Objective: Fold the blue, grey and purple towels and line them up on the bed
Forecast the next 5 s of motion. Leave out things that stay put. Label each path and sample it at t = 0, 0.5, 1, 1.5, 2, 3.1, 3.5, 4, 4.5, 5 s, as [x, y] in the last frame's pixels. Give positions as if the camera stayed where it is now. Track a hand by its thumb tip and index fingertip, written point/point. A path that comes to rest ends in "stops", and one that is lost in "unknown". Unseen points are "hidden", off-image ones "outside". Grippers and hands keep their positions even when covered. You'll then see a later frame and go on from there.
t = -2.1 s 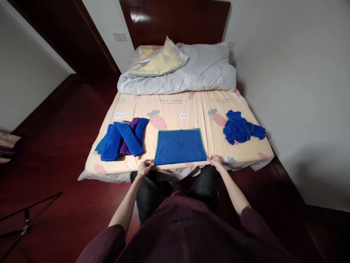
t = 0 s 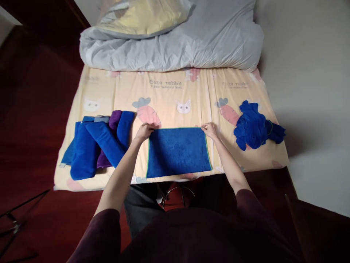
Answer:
left hand: [153, 131]/[155, 129] [152, 127]/[152, 125] [160, 131]/[155, 123] [158, 167]/[154, 157] [147, 172]/[147, 172] [152, 175]/[149, 167] [149, 165]/[148, 165] [147, 165]/[147, 166] [147, 169]/[145, 173] [147, 167]/[145, 170]
right hand: [201, 128]/[201, 127] [201, 126]/[202, 127] [194, 130]/[196, 123] [200, 160]/[202, 150] [209, 166]/[209, 166] [205, 171]/[207, 168] [206, 164]/[207, 163] [206, 161]/[210, 165] [206, 165]/[210, 169] [207, 163]/[210, 168]

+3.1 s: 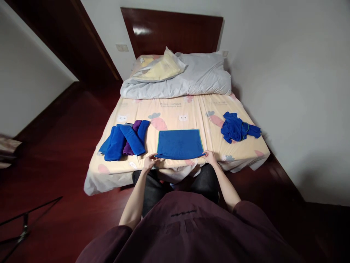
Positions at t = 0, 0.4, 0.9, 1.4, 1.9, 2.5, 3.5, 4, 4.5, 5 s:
left hand: [161, 158]/[158, 155] [159, 152]/[157, 154] [157, 153]/[156, 156] [157, 156]/[155, 159] [157, 155]/[155, 158] [156, 155]/[156, 158] [157, 155]/[156, 157] [156, 155]/[155, 153] [164, 161]/[169, 155] [160, 160]/[165, 155]
right hand: [201, 156]/[202, 155] [200, 151]/[202, 151] [201, 149]/[204, 153] [200, 151]/[204, 155] [202, 151]/[205, 155] [203, 152]/[202, 153] [203, 151]/[203, 154] [205, 151]/[203, 149] [198, 158]/[193, 154] [201, 156]/[195, 152]

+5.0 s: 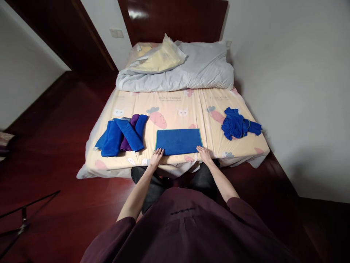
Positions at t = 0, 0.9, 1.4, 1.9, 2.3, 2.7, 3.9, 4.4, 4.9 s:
blue towel with green trim: [179, 142] [178, 145] [178, 147] [178, 147] [179, 147] [178, 146] [178, 150] stops
left hand: [159, 156]/[164, 151] [154, 154]/[153, 154] [154, 155]/[152, 155] [154, 155]/[153, 155] [154, 155]/[153, 155] [160, 160]/[161, 153] [157, 162]/[164, 155] [153, 157]/[154, 154] [153, 155]/[152, 155]
right hand: [200, 153]/[195, 149] [201, 148]/[202, 149] [201, 149]/[203, 151] [200, 149]/[203, 151] [201, 149]/[203, 151] [200, 153]/[199, 148] [204, 157]/[197, 152] [202, 150]/[201, 150] [201, 149]/[204, 152]

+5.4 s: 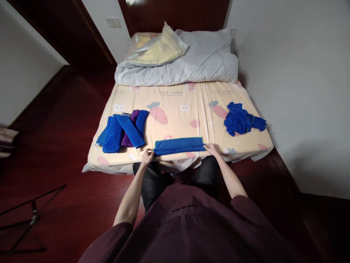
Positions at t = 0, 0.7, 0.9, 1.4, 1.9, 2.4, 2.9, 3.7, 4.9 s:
blue towel with green trim: [179, 146] [179, 146] [179, 145] [179, 149] [179, 148] [179, 147] [179, 146] [176, 146] [173, 134]
left hand: [154, 152]/[152, 151] [166, 155]/[170, 148] [165, 155]/[170, 148] [162, 157]/[169, 150] [159, 154]/[163, 150] [157, 148]/[156, 146] [157, 146]/[157, 143] [172, 153]/[171, 152] [165, 122]/[163, 122]
right hand: [202, 145]/[207, 149] [192, 153]/[189, 147] [194, 152]/[189, 147] [198, 153]/[190, 149] [197, 149]/[194, 147] [200, 144]/[199, 141] [200, 142]/[199, 139] [192, 143]/[189, 141] [182, 145]/[180, 139]

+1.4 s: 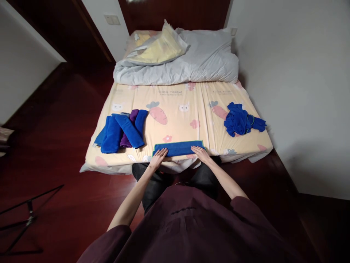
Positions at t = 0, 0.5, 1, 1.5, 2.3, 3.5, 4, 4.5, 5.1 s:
blue towel with green trim: [179, 149] [178, 148] [179, 147] [179, 146] [175, 146] [173, 134] [146, 125] [144, 126] [142, 127]
left hand: [161, 157]/[168, 151] [159, 154]/[162, 150] [156, 148]/[156, 146] [156, 146]/[156, 143] [171, 154]/[170, 152] [165, 123]/[163, 122] [148, 118]/[142, 114] [145, 120]/[138, 113] [142, 120]/[133, 112]
right hand: [198, 153]/[190, 149] [196, 149]/[194, 147] [199, 145]/[199, 142] [200, 142]/[198, 140] [192, 143]/[188, 141] [182, 145]/[180, 139] [142, 138]/[146, 135] [140, 136]/[144, 134] [138, 137]/[144, 135]

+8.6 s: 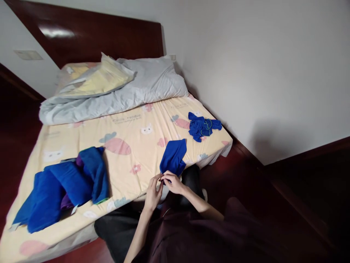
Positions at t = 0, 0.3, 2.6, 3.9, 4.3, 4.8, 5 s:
long royal blue towel: [173, 157] [173, 166] [139, 193] [148, 146] [155, 155] [158, 156] [158, 159]
left hand: [163, 182]/[163, 175] [167, 192]/[166, 192] unknown
right hand: [164, 178]/[160, 180] [168, 190]/[163, 193] [205, 151]/[205, 150] [198, 134]/[197, 133] [199, 152]/[197, 151] [203, 156]/[199, 156] [204, 157]/[201, 158]

